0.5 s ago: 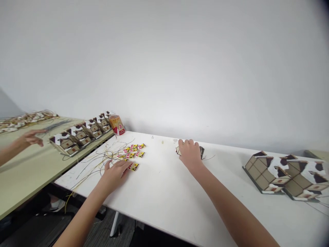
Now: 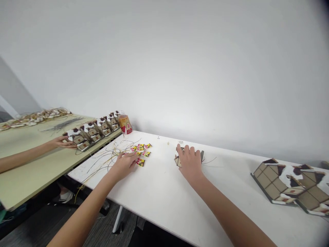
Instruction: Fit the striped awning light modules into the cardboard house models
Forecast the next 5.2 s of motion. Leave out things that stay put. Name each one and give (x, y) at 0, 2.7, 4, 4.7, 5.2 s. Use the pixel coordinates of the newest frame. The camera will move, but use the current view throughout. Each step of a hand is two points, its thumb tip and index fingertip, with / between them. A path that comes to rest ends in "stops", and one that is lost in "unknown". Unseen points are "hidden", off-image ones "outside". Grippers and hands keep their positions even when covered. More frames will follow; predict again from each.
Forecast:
striped awning light module: (140, 162) (253, 125) (226, 137) (227, 141) (222, 143)
left hand: (135, 160)/(140, 159) (192, 144)/(194, 144) (196, 161)/(196, 159) (197, 150)/(196, 140) (198, 157)/(196, 158)
right hand: (185, 163)/(179, 146) (246, 130)/(253, 123) (220, 138)/(222, 134) (222, 144)/(224, 141) (216, 146)/(219, 145)

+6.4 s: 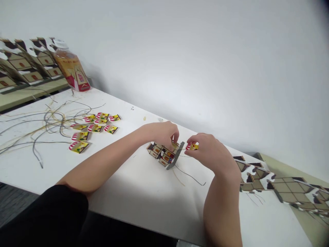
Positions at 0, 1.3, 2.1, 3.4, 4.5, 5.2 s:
striped awning light module: (193, 146) (172, 145) stops
left hand: (174, 151)/(174, 145) (168, 141)/(170, 136) (166, 146)/(168, 143) (166, 142)/(168, 145) stops
right hand: (190, 149)/(188, 149) (171, 150)/(169, 139) (178, 150)/(174, 145) (181, 150)/(176, 145) (181, 148)/(177, 145) (182, 147)/(178, 147)

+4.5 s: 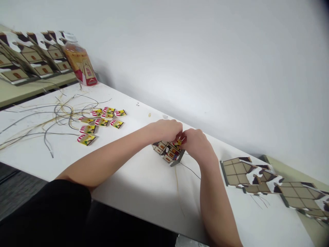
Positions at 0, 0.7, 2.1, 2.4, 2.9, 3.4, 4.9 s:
left hand: (173, 139)/(175, 141) (172, 139)/(173, 140) (161, 152)/(176, 131) (162, 151)/(172, 139) (158, 154)/(172, 138) (159, 153)/(172, 138) (157, 150)/(173, 137)
right hand: (186, 145)/(182, 143) (187, 144)/(183, 145) (189, 147)/(188, 144) (191, 145)/(187, 144) (193, 145)/(192, 143) (197, 144)/(196, 143) (188, 139)/(182, 131)

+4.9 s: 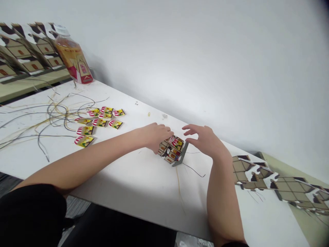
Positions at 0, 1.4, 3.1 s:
cardboard house model: (172, 150) (173, 150) outside
left hand: (158, 151)/(173, 137) (158, 150)/(172, 136) outside
right hand: (189, 139)/(183, 131) (194, 137)/(190, 135) (219, 130)/(217, 120)

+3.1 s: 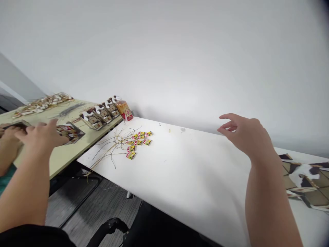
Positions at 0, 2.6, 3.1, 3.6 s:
cardboard house model: (67, 134) hidden (84, 129) (84, 129)
cardboard house model: (315, 191) outside (293, 160) (242, 124)
left hand: (75, 138)/(57, 119) (142, 161)/(140, 157) (140, 162)/(141, 160) (134, 159)/(131, 151)
right hand: (224, 129)/(220, 121) outside unknown

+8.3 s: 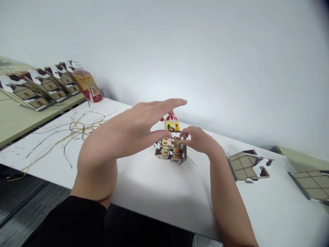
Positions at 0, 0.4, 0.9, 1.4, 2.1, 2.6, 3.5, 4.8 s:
striped awning light module: (172, 124) (170, 129) (164, 136) (165, 135) (174, 140) (179, 142) stops
left hand: (169, 129)/(185, 104) (168, 134)/(180, 114) (165, 138)/(171, 128) (166, 139)/(171, 127) (171, 145)/(178, 136) (180, 149)/(176, 141) (176, 130)/(173, 128) (175, 137)/(175, 132)
right hand: (182, 140)/(182, 140) (191, 147)/(188, 146) (186, 152)/(182, 152) (187, 153)/(185, 153) (216, 144)/(218, 148) (223, 149)/(227, 155) (185, 145)/(185, 137) (182, 146)/(178, 144)

